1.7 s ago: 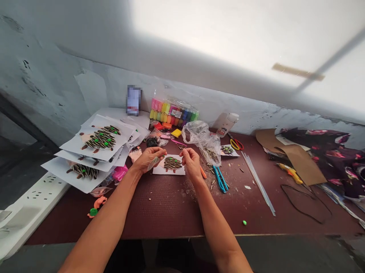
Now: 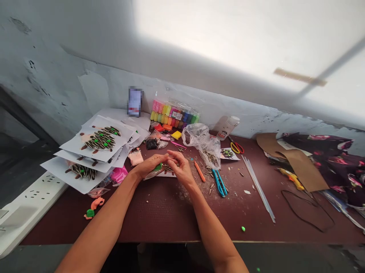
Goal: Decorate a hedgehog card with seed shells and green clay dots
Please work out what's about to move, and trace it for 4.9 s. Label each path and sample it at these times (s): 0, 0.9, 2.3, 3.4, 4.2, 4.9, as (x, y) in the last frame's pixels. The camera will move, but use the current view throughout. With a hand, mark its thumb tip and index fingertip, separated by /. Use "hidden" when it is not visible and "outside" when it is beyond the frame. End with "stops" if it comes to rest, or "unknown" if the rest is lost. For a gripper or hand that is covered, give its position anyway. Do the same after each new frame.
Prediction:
small clear bag of green clay: (156, 170) (156, 167) (147, 161) (149, 161) (149, 161) (159, 153)
left hand: (171, 156)/(174, 164) (169, 153)/(175, 162) (158, 145)/(163, 149) (160, 146)/(164, 150) (160, 146)/(163, 150) (162, 153)/(163, 147)
right hand: (168, 159)/(167, 152) (169, 159)/(173, 148) (173, 163)/(171, 163) (168, 165)/(165, 166) (172, 166)/(164, 165) (177, 155)/(176, 158)

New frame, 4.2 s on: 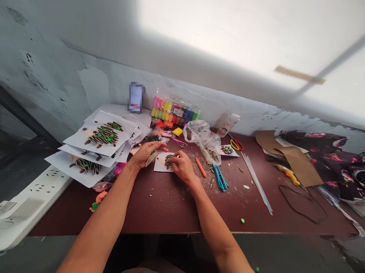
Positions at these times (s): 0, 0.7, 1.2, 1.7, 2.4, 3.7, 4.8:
small clear bag of green clay: (152, 156) (162, 149) (167, 153) (168, 152) (169, 154) (161, 154) (161, 159)
small green clay piece: hidden hidden hidden hidden hidden (180, 151) (173, 154)
left hand: (163, 142)/(166, 146) (165, 149)/(165, 143) (169, 151)/(169, 148) (169, 155)/(171, 149) (173, 155)/(169, 156) (160, 151)/(165, 152) (174, 154)/(171, 156)
right hand: (174, 162)/(166, 160) (179, 151)/(179, 153) (176, 153)/(178, 155) (177, 156)/(179, 156) (170, 156)/(170, 156) (182, 148)/(179, 149) (173, 153)/(172, 154)

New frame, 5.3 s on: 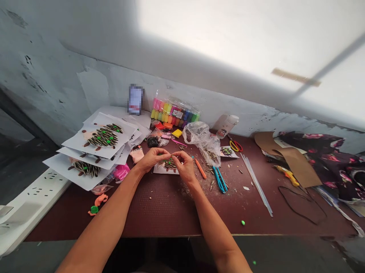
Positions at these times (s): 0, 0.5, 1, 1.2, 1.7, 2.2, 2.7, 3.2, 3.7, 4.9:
small clear bag of green clay: (160, 162) (158, 158) (156, 157) (155, 158) (155, 157) (157, 159) (159, 159) (155, 157) stops
small green clay piece: (172, 155) (180, 152) (180, 151) (181, 152) (184, 156) (183, 158) (181, 157) (182, 159) (183, 157) (179, 161)
left hand: (173, 156)/(170, 158) (169, 151)/(167, 153) (166, 149)/(165, 147) (166, 150)/(165, 147) (165, 148)/(163, 148) (166, 149)/(164, 149) (168, 151)/(168, 150) (165, 148)/(162, 148) (162, 147)/(160, 145) (162, 146)/(158, 146)
right hand: (172, 156)/(171, 157) (179, 152)/(181, 152) (181, 150)/(178, 150) (180, 152)/(180, 152) (184, 154)/(183, 156) (184, 154)/(182, 159) (182, 157)/(180, 156) (181, 158)/(181, 157) (183, 155)/(183, 162) (179, 162)/(179, 162)

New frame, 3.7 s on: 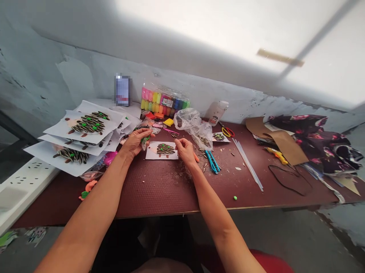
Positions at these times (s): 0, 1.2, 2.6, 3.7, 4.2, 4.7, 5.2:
small green clay piece: (175, 141) (172, 146) (171, 149) stops
right hand: (175, 139)/(176, 146) (172, 147)/(171, 147) (172, 150)/(170, 150) (172, 149)/(171, 150) (172, 149)/(169, 150) (176, 150)/(169, 148) (176, 150)/(169, 150)

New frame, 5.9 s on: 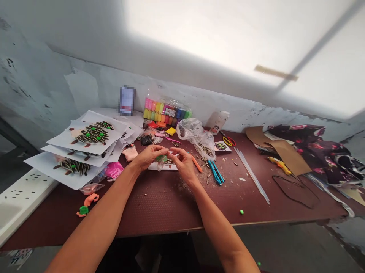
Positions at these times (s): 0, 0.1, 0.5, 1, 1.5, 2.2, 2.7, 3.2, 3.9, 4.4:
left hand: (170, 151)/(168, 155) (172, 153)/(170, 157) (172, 154)/(169, 160) (170, 154)/(171, 153) (169, 153)/(170, 147) (168, 151)/(164, 148) (168, 153)/(165, 148) (172, 155)/(171, 154) (169, 154)/(170, 153) (171, 159)/(173, 153)
right hand: (169, 154)/(169, 151) (168, 154)/(169, 153) (169, 154)/(169, 156) (168, 157)/(164, 156) (172, 154)/(171, 155) (170, 156)/(168, 157) (168, 158)/(166, 159) (171, 156)/(170, 156) (171, 155)/(167, 155) (171, 158)/(173, 158)

